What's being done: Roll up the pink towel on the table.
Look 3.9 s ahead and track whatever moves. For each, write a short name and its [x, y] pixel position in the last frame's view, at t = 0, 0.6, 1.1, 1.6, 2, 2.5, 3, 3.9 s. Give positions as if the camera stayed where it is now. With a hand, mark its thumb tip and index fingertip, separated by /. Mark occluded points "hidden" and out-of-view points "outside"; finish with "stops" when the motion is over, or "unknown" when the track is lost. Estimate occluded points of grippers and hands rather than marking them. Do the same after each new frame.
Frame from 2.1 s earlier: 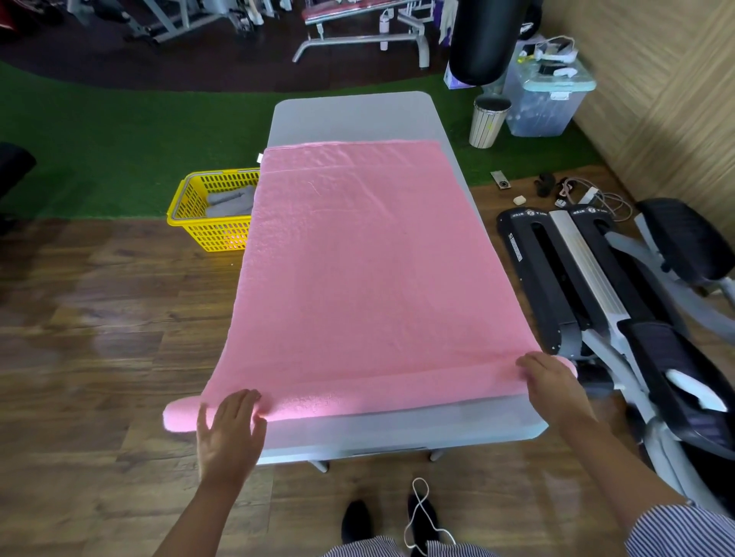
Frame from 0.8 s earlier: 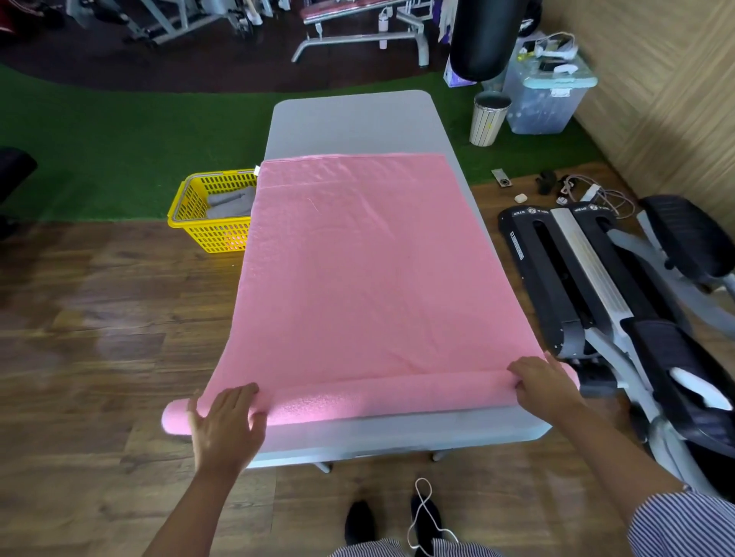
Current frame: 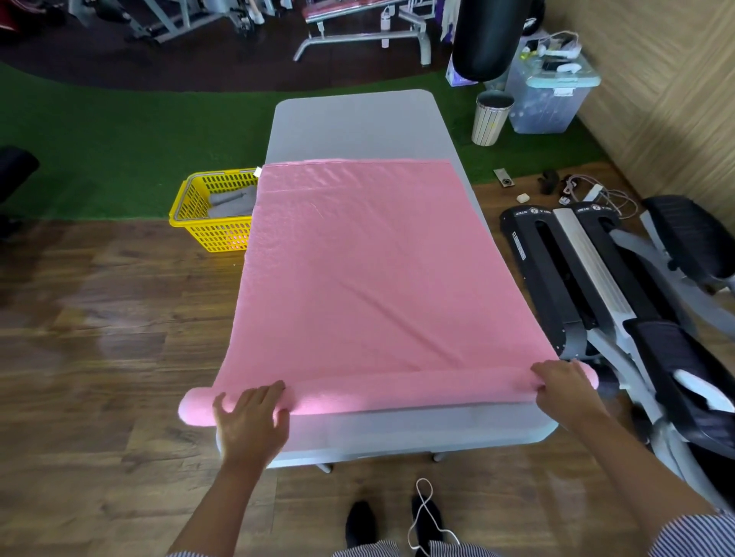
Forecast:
pink towel: [377, 296] [370, 300] [369, 294] [368, 296] [371, 307] [370, 298] [371, 308] [371, 315]
left hand: [278, 410]/[276, 390] [265, 414]/[268, 399] [273, 420]/[274, 397] [273, 410]/[268, 391] [266, 407]/[265, 393] [279, 423]/[273, 397] [278, 427]/[275, 393] [267, 428]/[269, 395]
right hand: [548, 392]/[532, 381] [527, 383]/[515, 369] [526, 390]/[515, 360] [520, 378]/[510, 357] [525, 382]/[514, 362] [526, 389]/[511, 359] [520, 380]/[507, 358] [530, 395]/[516, 364]

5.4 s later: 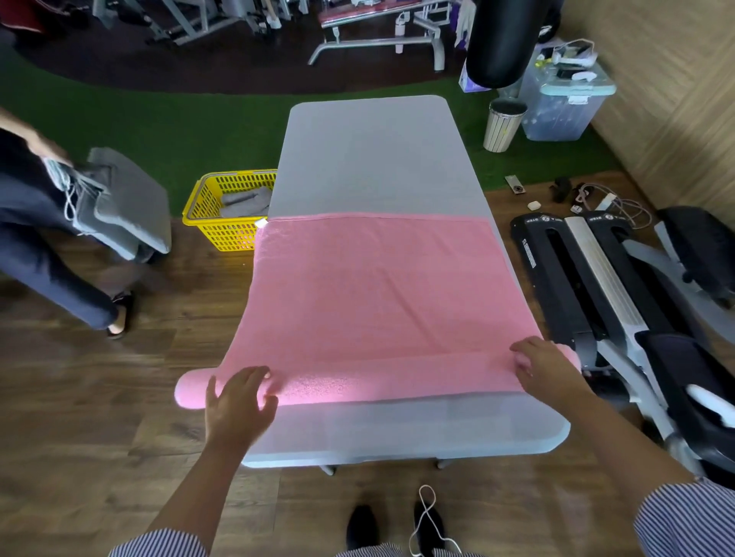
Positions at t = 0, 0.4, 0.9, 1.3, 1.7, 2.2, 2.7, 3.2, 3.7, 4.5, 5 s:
pink towel: [379, 316] [378, 315] [389, 319] [387, 316] [387, 328] [386, 322] [387, 327] [387, 337] [387, 355] [388, 367] [387, 364]
left hand: [270, 403]/[267, 378] [253, 418]/[266, 381] [269, 406]/[276, 377] [273, 414]/[275, 377] [275, 398]/[273, 379] [272, 415]/[275, 384] [279, 411]/[277, 374] [273, 386]/[275, 367] [280, 401]/[280, 392] [285, 396]/[287, 382] [293, 430]/[294, 390]
right hand: [520, 367]/[510, 351] [526, 392]/[508, 361] [530, 380]/[519, 364] [519, 377]/[511, 355] [526, 378]/[519, 356] [529, 392]/[526, 362] [521, 391]/[511, 353] [522, 372]/[514, 347] [520, 388]/[514, 364] [518, 384]/[509, 359] [515, 394]/[505, 358]

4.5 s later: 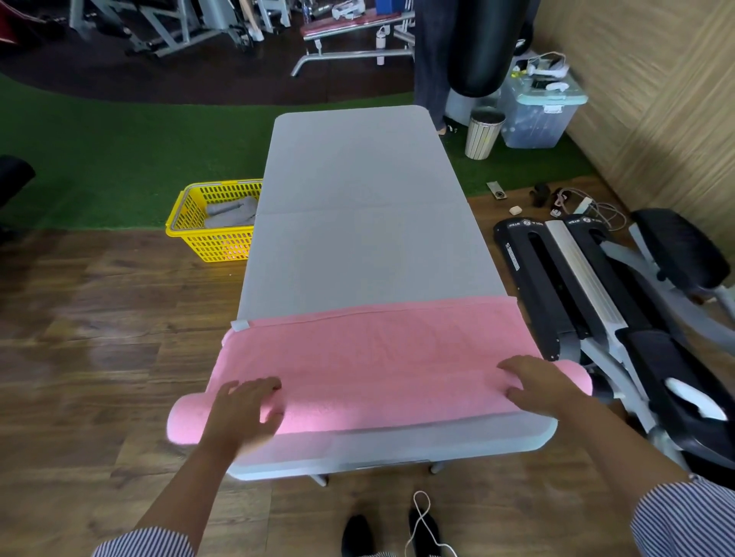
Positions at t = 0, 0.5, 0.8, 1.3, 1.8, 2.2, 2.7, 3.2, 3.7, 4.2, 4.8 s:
pink towel: [379, 371] [378, 369] [376, 368] [376, 359] [377, 341] [376, 333] [372, 312] [348, 358] [342, 338] [353, 319] [312, 275]
left hand: [276, 405]/[278, 391] [285, 439]/[285, 398] [278, 408]/[278, 378] [280, 409]/[280, 374] [279, 367]/[280, 348] [262, 370]/[276, 333] [233, 350]/[261, 311] [273, 313]/[299, 292] [295, 323]/[320, 281] [320, 350]/[327, 285] [268, 295]/[271, 242]
right hand: [506, 383]/[496, 359] [504, 393]/[493, 358] [504, 375]/[490, 345] [491, 374]/[490, 341] [493, 339]/[477, 315] [477, 339]/[466, 301] [470, 305]/[462, 296] [382, 298]/[366, 290] [336, 293]/[323, 295] [383, 352]/[371, 279] [353, 289]/[328, 239]

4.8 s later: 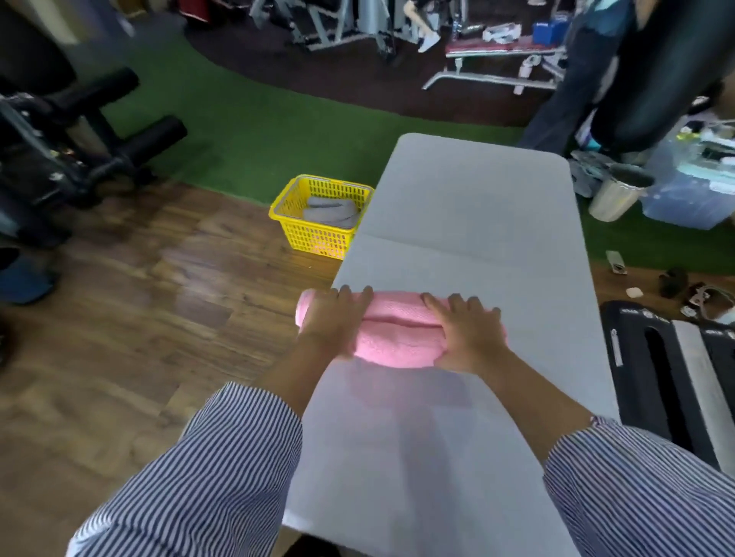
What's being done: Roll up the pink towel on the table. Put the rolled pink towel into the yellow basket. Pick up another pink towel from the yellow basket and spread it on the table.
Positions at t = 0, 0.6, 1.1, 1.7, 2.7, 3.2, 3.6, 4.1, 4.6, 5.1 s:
pink towel: [399, 330] [195, 325] [188, 288] [234, 204] [310, 194] [322, 189] [330, 198] [329, 196] [314, 206] [314, 206]
left hand: [347, 336]/[367, 281] [139, 347]/[142, 281] [146, 300]/[147, 246] [202, 204]/[206, 175] [291, 198]/[296, 179] [307, 192]/[310, 175] [314, 201]/[316, 187] [317, 209]/[320, 191] [327, 229]/[333, 226] [328, 220]/[332, 219]
right hand: [438, 360]/[427, 295] [224, 349]/[208, 285] [201, 295]/[198, 243] [241, 202]/[255, 175] [314, 202]/[326, 184] [329, 196]/[339, 180] [337, 197]/[347, 181] [336, 202]/[350, 187] [337, 232]/[342, 235] [339, 213]/[344, 217]

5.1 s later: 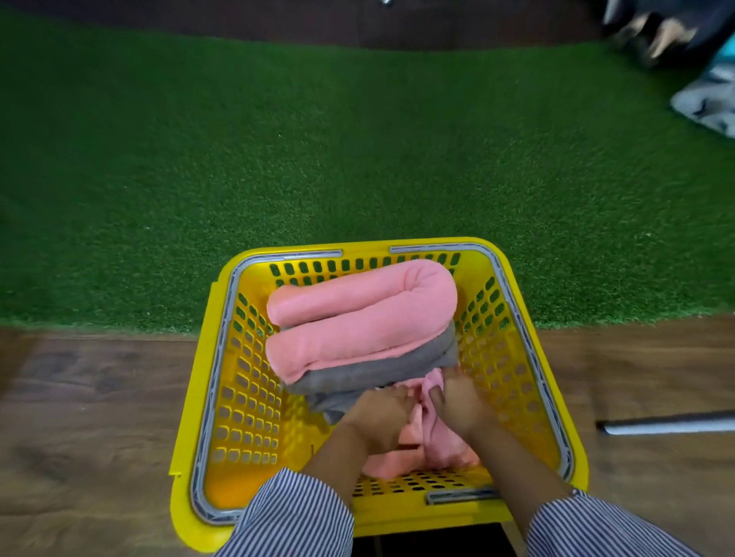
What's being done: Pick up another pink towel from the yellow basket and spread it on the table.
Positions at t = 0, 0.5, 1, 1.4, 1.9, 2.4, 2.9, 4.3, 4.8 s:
pink towel: [425, 434] [436, 441] [403, 507] [357, 520] [492, 508] [593, 467] hidden hidden hidden
left hand: [401, 410]/[408, 394] [402, 281]/[410, 265] [352, 271]/[352, 255] [347, 393]/[307, 420] [268, 382]/[276, 354] [325, 75]/[354, 75] unknown
right hand: [434, 378]/[440, 372] [496, 317]/[509, 320] [459, 347]/[485, 338] [411, 384]/[417, 400] outside unknown

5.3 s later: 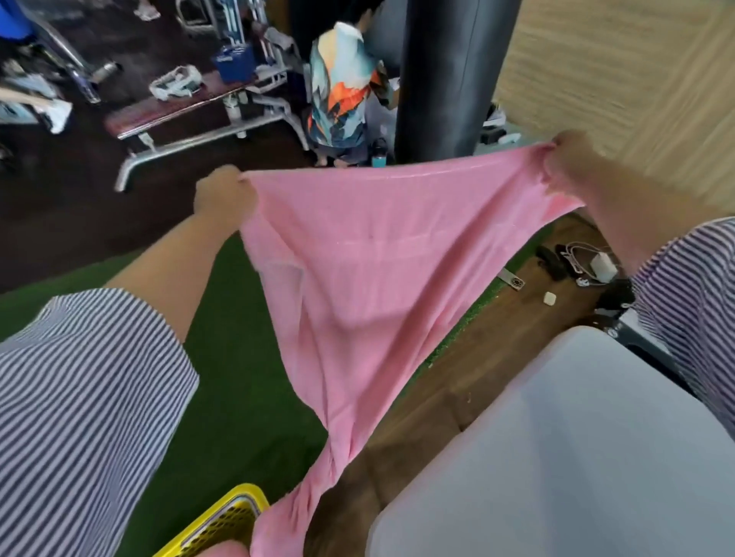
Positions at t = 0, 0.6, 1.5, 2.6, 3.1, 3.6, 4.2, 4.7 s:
pink towel: [367, 281] [435, 310] [487, 306] [529, 182] [543, 220] [560, 187] [463, 340] [578, 446]
left hand: [232, 189]/[235, 194] [321, 226]/[332, 226] [398, 123]/[414, 122] unknown
right hand: [538, 165]/[530, 165] [627, 207]/[623, 205] outside outside [673, 146]/[683, 139] outside [684, 243]/[664, 249] [724, 404]/[721, 398]

